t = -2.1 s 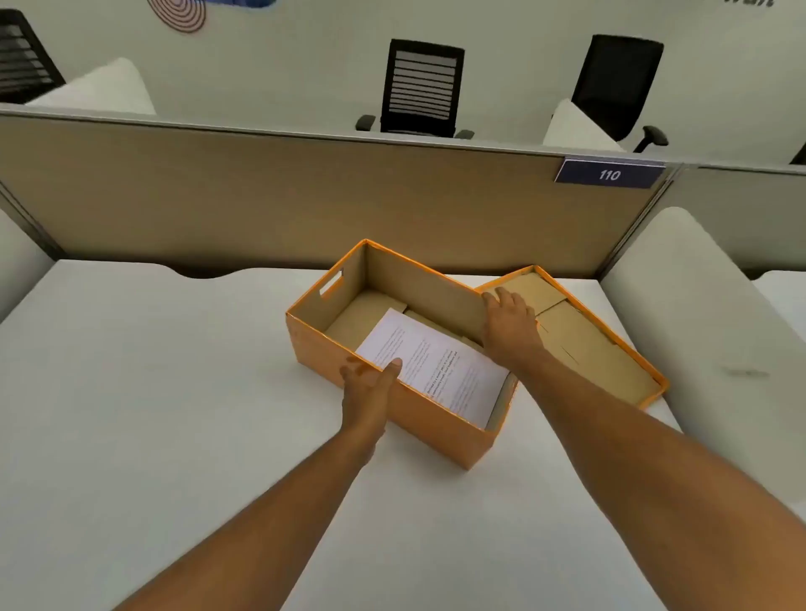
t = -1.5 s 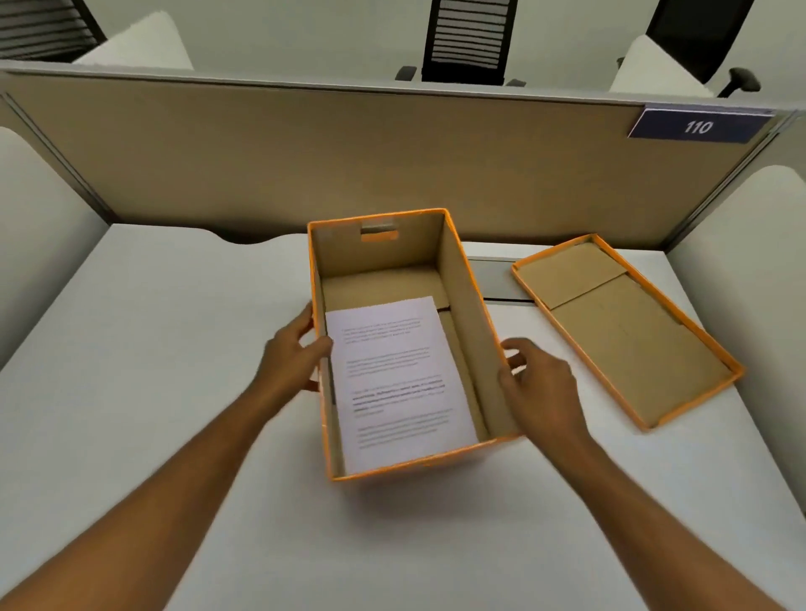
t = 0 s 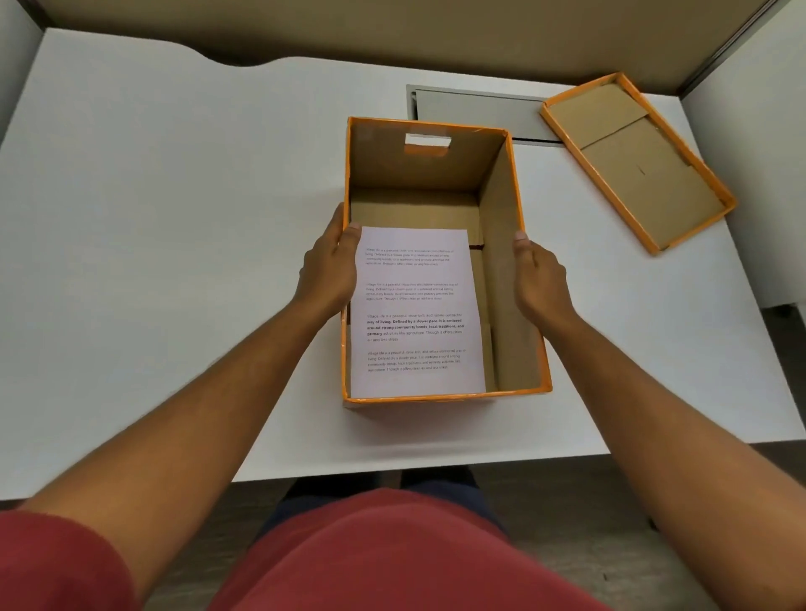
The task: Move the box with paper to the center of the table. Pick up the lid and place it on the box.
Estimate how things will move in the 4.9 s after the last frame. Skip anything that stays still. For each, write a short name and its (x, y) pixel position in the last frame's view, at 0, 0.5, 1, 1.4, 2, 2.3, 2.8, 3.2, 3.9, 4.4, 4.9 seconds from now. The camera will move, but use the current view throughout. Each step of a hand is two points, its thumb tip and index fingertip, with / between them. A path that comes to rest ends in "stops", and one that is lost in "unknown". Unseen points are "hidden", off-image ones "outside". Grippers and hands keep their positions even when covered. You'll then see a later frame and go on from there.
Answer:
orange cardboard box: (438, 265) (426, 284) (422, 293) (431, 294) (429, 304) (423, 294) (373, 304) stops
orange box lid: (637, 161) (637, 161) (637, 161) (637, 161) (637, 161) (637, 161) (637, 161) (635, 167) (600, 239) (590, 192) (567, 189)
left hand: (355, 221)/(348, 207) (338, 244)/(330, 226) (335, 250)/(324, 233) (339, 252)/(330, 233) (343, 258)/(333, 238) (344, 249)/(331, 229) (545, 244)/(533, 204) (624, 278)/(610, 243) (586, 319)/(597, 293) (589, 327)/(595, 296) (691, 194)/(638, 157)
right hand: (521, 235)/(512, 271) (510, 258)/(502, 294) (507, 267)/(501, 303) (512, 268)/(506, 307) (512, 275)/(507, 314) (512, 264)/(502, 300) (600, 244)/(602, 235) (619, 260)/(635, 240) (691, 264)/(702, 250) (740, 239)/(752, 199) (747, 231)/(722, 217)

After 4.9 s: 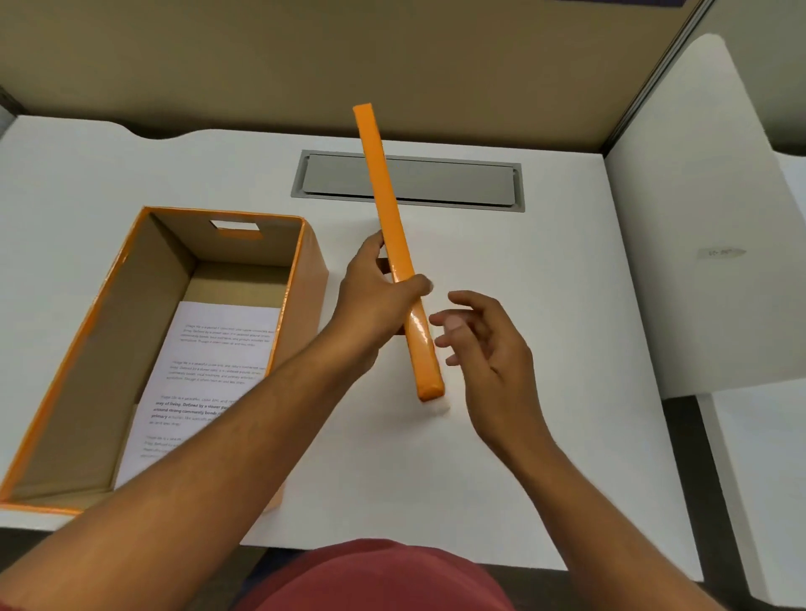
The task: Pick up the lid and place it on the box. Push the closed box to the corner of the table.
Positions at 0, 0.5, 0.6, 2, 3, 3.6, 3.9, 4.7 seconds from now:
orange cardboard box: (183, 353) (183, 353) (183, 353) hidden hidden hidden hidden outside
orange box lid: (398, 252) (372, 275) (334, 282) (202, 358) (251, 353) (210, 354) (203, 354) outside
left hand: (430, 269)/(392, 227) (278, 279)/(265, 228) (228, 273)/(214, 234) (82, 347)/(84, 326) (109, 191)/(135, 203) (83, 325)/(119, 325) (87, 326)/(114, 327) outside
right hand: (449, 316)/(448, 297) (453, 315)/(460, 306) (419, 316)/(432, 300) (231, 401)/(264, 375) (279, 205)/(300, 210) (232, 335)/(272, 331) (208, 341)/(272, 331) outside/(30, 244)

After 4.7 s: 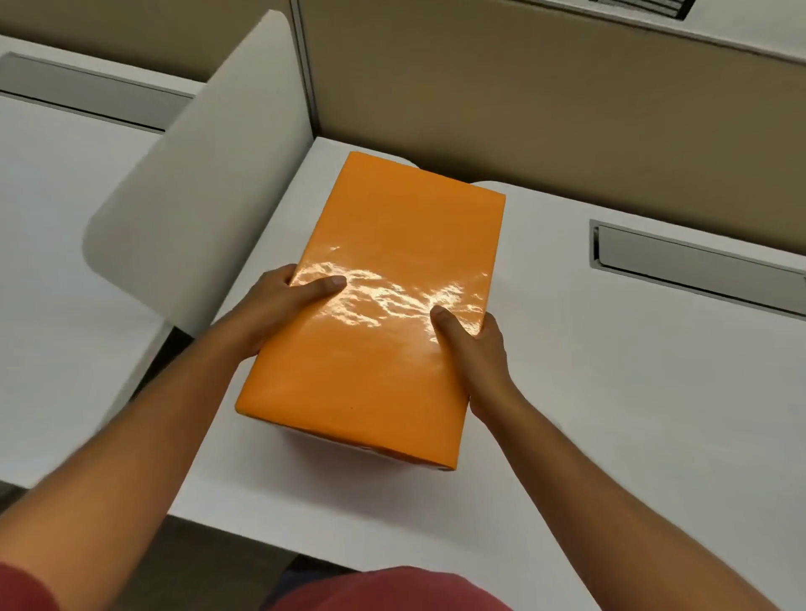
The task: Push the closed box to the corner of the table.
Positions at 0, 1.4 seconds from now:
orange cardboard box: (359, 447) (294, 278)
orange box lid: (382, 302) (318, 163)
left hand: (344, 277)/(329, 275) (298, 190)/(291, 165)
right hand: (437, 303)/(467, 302) (308, 214)/(338, 189)

